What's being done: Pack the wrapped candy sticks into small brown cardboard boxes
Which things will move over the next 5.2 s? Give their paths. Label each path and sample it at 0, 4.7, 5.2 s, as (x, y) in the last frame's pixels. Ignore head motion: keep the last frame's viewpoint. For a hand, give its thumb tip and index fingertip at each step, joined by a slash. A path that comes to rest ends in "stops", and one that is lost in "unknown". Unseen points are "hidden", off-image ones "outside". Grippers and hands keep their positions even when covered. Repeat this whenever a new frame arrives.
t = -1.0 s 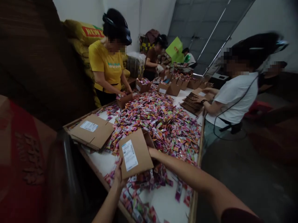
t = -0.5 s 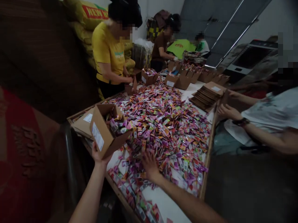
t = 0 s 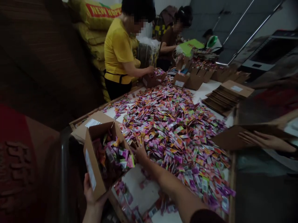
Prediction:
open brown cardboard box with candy: (106, 159) hidden outside
left hand: (88, 174)/(96, 166) (230, 205)/(225, 199) outside/(218, 213)

